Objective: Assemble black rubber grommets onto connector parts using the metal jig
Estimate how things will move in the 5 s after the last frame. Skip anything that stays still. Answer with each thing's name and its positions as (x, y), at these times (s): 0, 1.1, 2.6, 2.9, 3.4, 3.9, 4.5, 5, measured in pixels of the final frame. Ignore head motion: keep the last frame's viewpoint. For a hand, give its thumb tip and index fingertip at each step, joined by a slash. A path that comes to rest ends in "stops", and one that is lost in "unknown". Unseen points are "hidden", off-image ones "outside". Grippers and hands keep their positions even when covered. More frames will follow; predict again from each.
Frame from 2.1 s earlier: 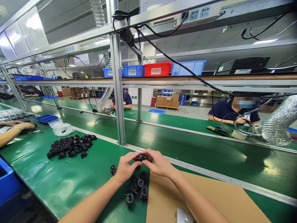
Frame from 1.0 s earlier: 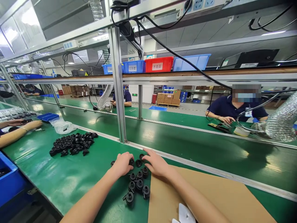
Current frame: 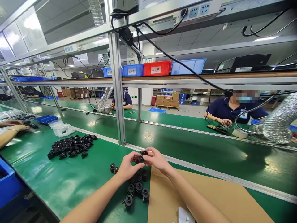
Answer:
black cylindrical connector body: (140, 160) (138, 156) (138, 158) (138, 158) (136, 157) (138, 157) (136, 154) (138, 156)
left hand: (144, 164)/(142, 158) (141, 160)/(141, 152) (142, 163)/(143, 154) (142, 161)/(142, 153) (141, 160)/(141, 152) (142, 162)/(142, 154) (140, 160)/(139, 148) (140, 159)/(141, 153)
right hand: (142, 155)/(145, 153) (144, 158)/(142, 153) (143, 158)/(142, 154) (144, 161)/(140, 156) (147, 159)/(138, 153) (143, 161)/(144, 160) (143, 158)/(139, 152) (144, 158)/(140, 155)

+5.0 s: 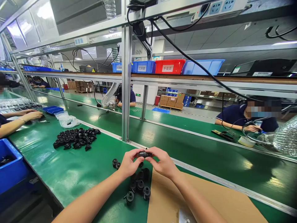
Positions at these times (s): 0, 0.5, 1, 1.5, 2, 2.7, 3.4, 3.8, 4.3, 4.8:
black cylindrical connector body: (142, 154) (143, 154) (144, 152) (147, 155) (142, 172) (142, 172) (142, 172) (142, 172) (142, 172) hidden
black round connector cap: (148, 154) (148, 155) (150, 154) (151, 154) (142, 170) (142, 170) (142, 170) (142, 170) (142, 170) hidden
black cylindrical connector body: (115, 163) (115, 163) (115, 163) (120, 163) (125, 162) (132, 157) (141, 153) (141, 149) (142, 151) (143, 153)
left hand: (143, 158)/(145, 151) (144, 159)/(145, 151) (143, 154)/(144, 148) (138, 155)/(140, 148) (122, 171)/(127, 161) (135, 162)/(134, 157) (145, 157)/(143, 150) (143, 152)/(144, 145) (141, 152)/(144, 146) (142, 154)/(146, 148)
right hand: (148, 157)/(144, 154) (153, 149)/(150, 156) (149, 158)/(146, 151) (150, 158)/(149, 155) (146, 165)/(141, 157) (149, 155)/(147, 153) (150, 149)/(149, 145) (148, 157)/(142, 150) (147, 157)/(143, 152) (146, 153)/(145, 153)

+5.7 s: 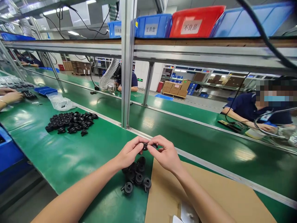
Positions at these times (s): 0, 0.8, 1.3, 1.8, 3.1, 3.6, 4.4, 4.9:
black cylindrical connector body: (144, 147) (145, 149) (144, 149) (145, 148) (140, 144) (142, 142) (140, 140) (141, 142)
black round connector cap: (154, 146) (154, 147) (154, 148) (152, 145) (149, 140) (153, 139) (150, 144) (149, 145)
left hand: (144, 144)/(150, 143) (147, 146)/(152, 144) (148, 148)/(153, 145) (147, 144)/(149, 142) (142, 139)/(144, 141) (142, 139)/(145, 134) (143, 141)/(144, 132) (145, 145)/(141, 138)
right hand: (149, 147)/(148, 148) (149, 147)/(148, 148) (148, 149)/(148, 148) (147, 145)/(147, 143) (148, 144)/(149, 139) (152, 140)/(151, 136) (152, 148)/(145, 140) (152, 150)/(144, 142)

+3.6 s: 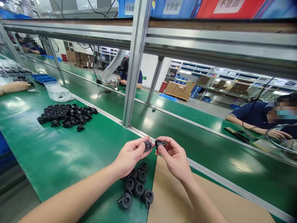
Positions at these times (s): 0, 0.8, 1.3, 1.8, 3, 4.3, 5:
black cylindrical connector body: (147, 146) (145, 144) (145, 147) (146, 149) (149, 150) (148, 162) (146, 162)
black round connector cap: (160, 144) (156, 151) (155, 152) (156, 156) (159, 160) (167, 159) (165, 158)
left hand: (148, 143)/(150, 137) (149, 146)/(149, 135) (151, 151)/(146, 142) (150, 155)/(147, 146) (148, 159)/(155, 158) (152, 166)/(149, 159) (151, 165)/(148, 161)
right hand: (159, 146)/(158, 140) (159, 155)/(151, 146) (158, 157)/(150, 148) (161, 161)/(150, 150) (163, 166)/(151, 157) (170, 164)/(163, 157) (169, 162)/(161, 152)

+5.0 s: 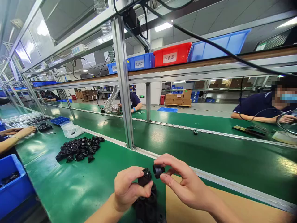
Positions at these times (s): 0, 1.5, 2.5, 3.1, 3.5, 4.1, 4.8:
black cylindrical connector body: (145, 177) (141, 170) (146, 173) (150, 173) (149, 173) (150, 170) (148, 173)
black round connector cap: (159, 170) (152, 173) (162, 165) (159, 167) (156, 170) (156, 168) (157, 171)
left hand: (151, 181)/(145, 176) (144, 177)/(141, 171) (150, 181)/(140, 165) (154, 180)/(150, 168) (154, 180)/(152, 168) (155, 177)/(153, 167) (155, 178)/(154, 167)
right hand: (163, 174)/(154, 166) (163, 180)/(146, 170) (164, 168)/(160, 158) (163, 170)/(159, 160) (162, 176)/(155, 167) (164, 174)/(155, 168) (159, 178)/(153, 169)

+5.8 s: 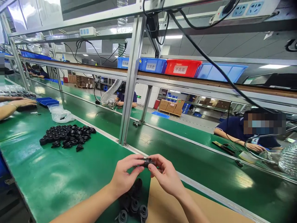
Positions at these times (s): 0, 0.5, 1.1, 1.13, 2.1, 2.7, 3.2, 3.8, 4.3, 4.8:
black cylindrical connector body: (145, 163) (143, 163) (142, 164) (142, 166) (186, 217) outside outside outside outside outside
black round connector cap: (151, 164) (150, 163) (148, 163) (148, 164) (196, 217) outside outside outside outside outside
left hand: (142, 167)/(145, 161) (141, 166)/(143, 154) (144, 173)/(145, 160) (145, 174)/(146, 161) outside outside outside outside outside outside
right hand: (149, 163)/(147, 161) (148, 164)/(146, 160) (149, 166)/(147, 163) (150, 167)/(147, 163) (203, 221)/(193, 212) outside/(217, 222) outside outside outside/(196, 219) outside/(192, 215)

